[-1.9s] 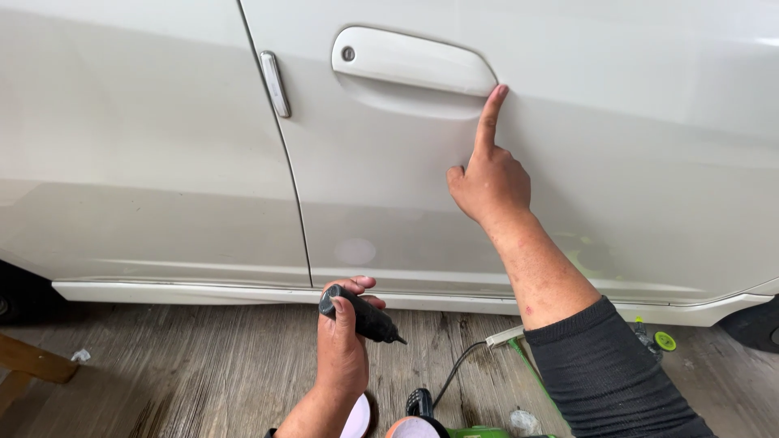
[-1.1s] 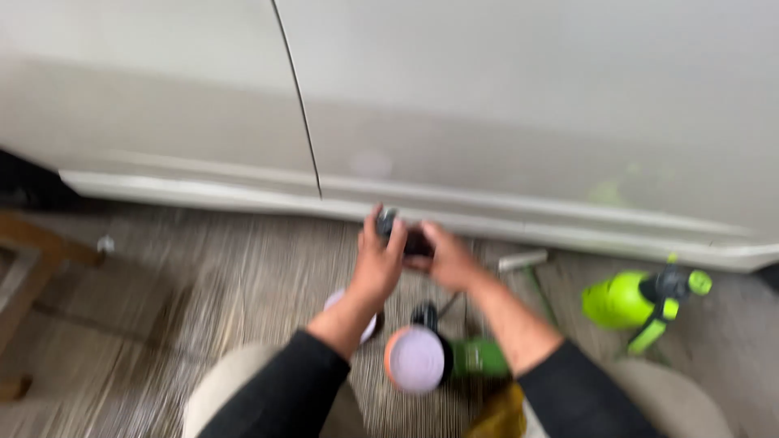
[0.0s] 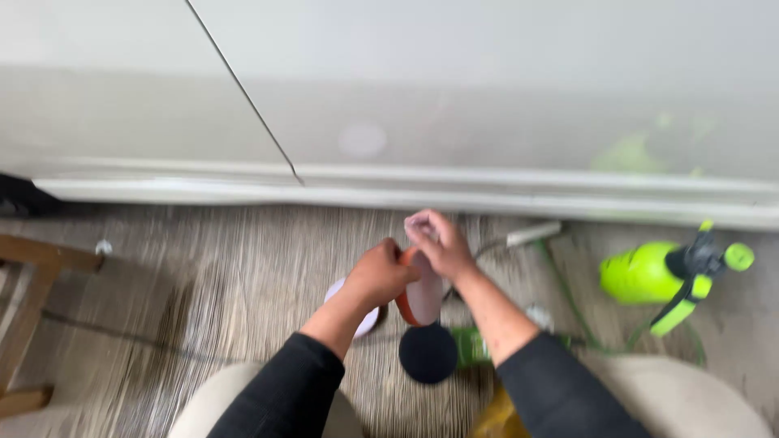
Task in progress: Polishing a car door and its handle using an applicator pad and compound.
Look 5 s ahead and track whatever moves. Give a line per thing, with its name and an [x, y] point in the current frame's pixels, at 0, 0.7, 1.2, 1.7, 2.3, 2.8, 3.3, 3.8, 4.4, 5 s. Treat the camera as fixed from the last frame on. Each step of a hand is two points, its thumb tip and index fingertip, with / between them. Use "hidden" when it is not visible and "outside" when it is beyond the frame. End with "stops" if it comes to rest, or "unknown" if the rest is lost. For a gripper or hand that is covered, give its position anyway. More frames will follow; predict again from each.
orange foam polishing pad with white backing: [419, 287] hidden hidden hidden hidden outside outside hidden hidden outside
left hand: [417, 280]/[402, 263] [355, 218]/[375, 225] [357, 219]/[379, 221] [379, 220]/[394, 220] [390, 232]/[406, 231] [397, 245]/[412, 231] [397, 245]/[412, 232] [407, 248]/[418, 234] [401, 167]/[409, 155] [407, 171]/[412, 155]
right hand: [409, 232]/[409, 223] [461, 6]/outside outside outside outside outside outside outside outside outside

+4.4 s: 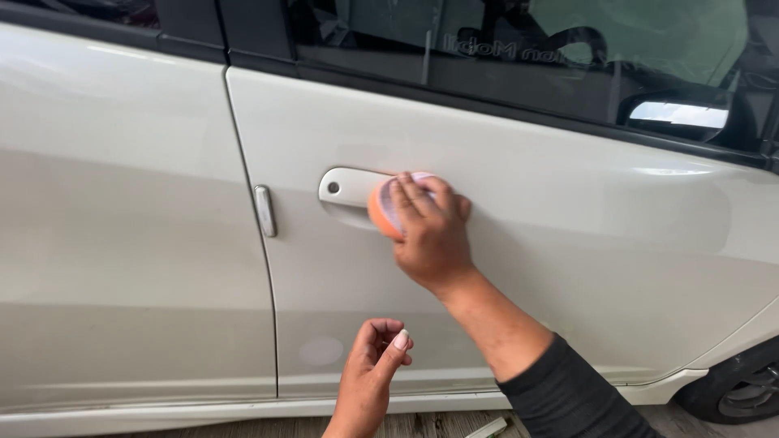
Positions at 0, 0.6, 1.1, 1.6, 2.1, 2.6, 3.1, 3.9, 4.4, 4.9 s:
orange foam polishing pad with white backing: [403, 204] [469, 211] [453, 229] [431, 225] [455, 221] [436, 214] [426, 214] [391, 206] [368, 204] [354, 195]
left hand: [405, 338]/[405, 328] [411, 340]/[407, 327] [411, 338]/[406, 326] [408, 335]/[405, 322] [424, 339]/[415, 322] [414, 337]/[406, 319] [389, 323]/[381, 305] [379, 321]/[370, 300] [372, 319]/[361, 299] [377, 322]/[369, 299]
right hand: [406, 225]/[396, 184] [473, 237]/[456, 199] [452, 247]/[445, 210] [442, 253]/[431, 214] [450, 244]/[434, 215] [447, 242]/[427, 211] [419, 235]/[399, 214] [395, 229]/[373, 209] [373, 218]/[342, 202] [358, 224]/[336, 200]

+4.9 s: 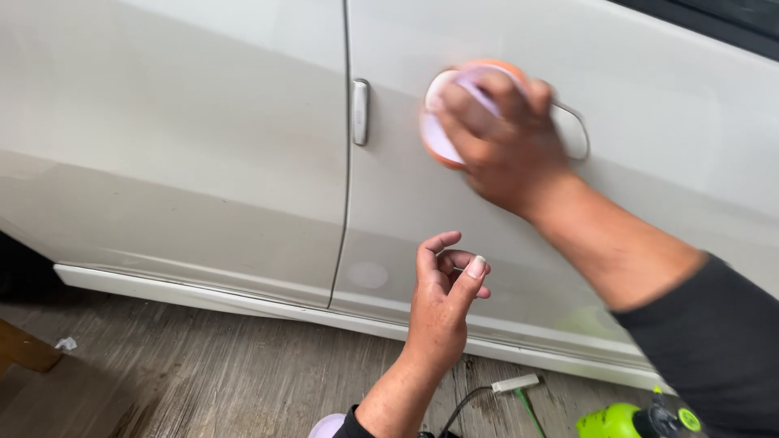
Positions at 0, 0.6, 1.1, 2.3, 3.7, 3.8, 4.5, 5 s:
orange foam polishing pad with white backing: [472, 113] [513, 129] [473, 116] [572, 210] [475, 157] [480, 150] [512, 170] [473, 159]
left hand: [476, 263]/[460, 237] [477, 263]/[458, 231] [480, 266]/[461, 236] [502, 270]/[487, 240] [516, 278]/[510, 240] [514, 280]/[507, 240] [515, 282]/[507, 235] [517, 289]/[510, 239]
right hand: [466, 150]/[451, 116] [493, 146]/[478, 126] [471, 137]/[446, 112] [558, 229]/[565, 192] [471, 182]/[469, 135] [480, 172]/[472, 128] [512, 194]/[500, 154] [470, 185]/[464, 139]

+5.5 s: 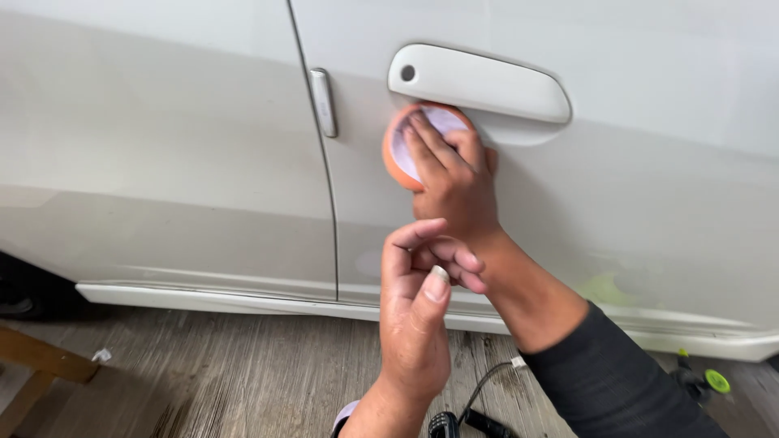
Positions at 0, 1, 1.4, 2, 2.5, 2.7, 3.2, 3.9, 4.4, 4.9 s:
orange foam polishing pad with white backing: [427, 145] [521, 162] [537, 152] [557, 162] [566, 159] [536, 155] [560, 161] [420, 133] [438, 146] [434, 142]
left hand: [439, 274]/[441, 221] [484, 294]/[479, 238] [516, 300]/[508, 246] [523, 287]/[513, 237] [519, 278]/[511, 236] [518, 287]/[512, 242] [517, 287]/[507, 237] [495, 295]/[490, 232] stops
right hand: [425, 175]/[410, 134] [518, 182]/[510, 137] [547, 179]/[537, 139] [552, 184]/[540, 146] [562, 182]/[547, 146] [538, 178]/[526, 137] [544, 188]/[531, 146] [419, 159]/[417, 112] [428, 168]/[415, 134] [431, 161]/[421, 124]

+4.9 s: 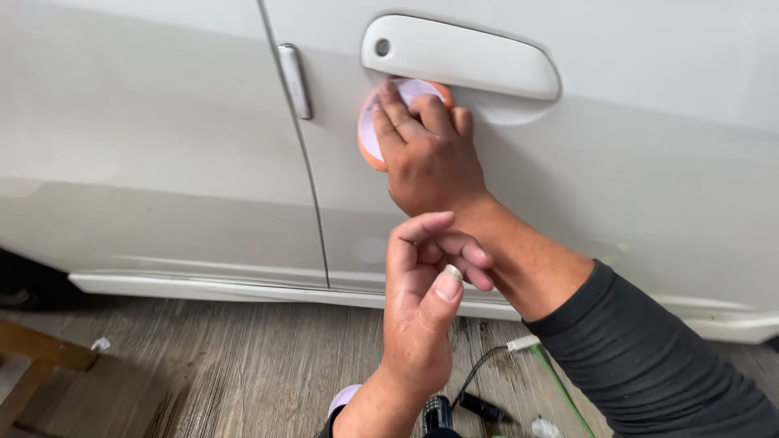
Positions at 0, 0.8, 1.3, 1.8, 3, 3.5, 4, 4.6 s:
black squeeze bottle of compound: [483, 409] [483, 409] [483, 409] [483, 409] [483, 409] [483, 409] [497, 367] [480, 352]
orange foam polishing pad with white backing: [403, 124] [552, 133] [506, 284] [541, 320] [539, 340] [515, 329] [469, 357] [462, 372]
left hand: [455, 283]/[452, 218] [461, 283]/[454, 220] [476, 240]/[441, 202] [546, 148]/[467, 93] [528, 316]/[512, 299] [506, 309]/[487, 283] [478, 319]/[469, 307] [482, 333]/[460, 328]
right hand: [401, 145]/[388, 106] [550, 152]/[529, 119] [516, 301]/[479, 259] [546, 341]/[521, 304] [561, 332]/[536, 305] [558, 307]/[522, 299] [495, 369]/[502, 365] [484, 366]/[491, 352]

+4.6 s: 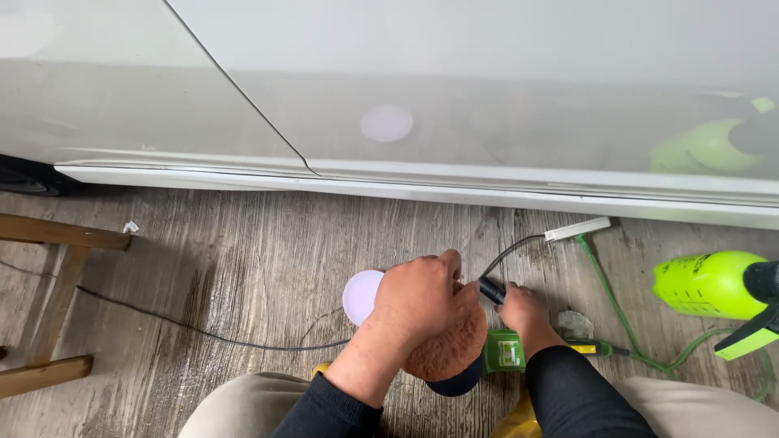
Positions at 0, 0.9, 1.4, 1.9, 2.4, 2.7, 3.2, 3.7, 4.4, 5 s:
black squeeze bottle of compound: [495, 292] [488, 267] [497, 289] [427, 303] [349, 260] [322, 243] [300, 244] [307, 242] [273, 234] [269, 242]
orange foam polishing pad with white backing: [443, 338] [379, 406] [343, 436] [350, 417] [356, 390] [360, 369] [355, 377] [359, 369] [347, 381] [341, 406]
left hand: [475, 290]/[447, 281] [398, 332]/[385, 241] [379, 382]/[396, 269] [409, 354]/[414, 284] [376, 296]/[359, 271] [356, 267]/[337, 244] [307, 258]/[309, 223] [320, 260]/[322, 230] [263, 255]/[266, 201] [258, 266]/[265, 208]
right hand: [499, 307]/[509, 293] [527, 267]/[572, 216] [525, 260]/[488, 232] [467, 268]/[441, 265] [482, 280]/[411, 275] [485, 288]/[403, 275] [507, 301]/[391, 286] [509, 292]/[397, 285] [471, 173]/[530, 74] [482, 78]/outside

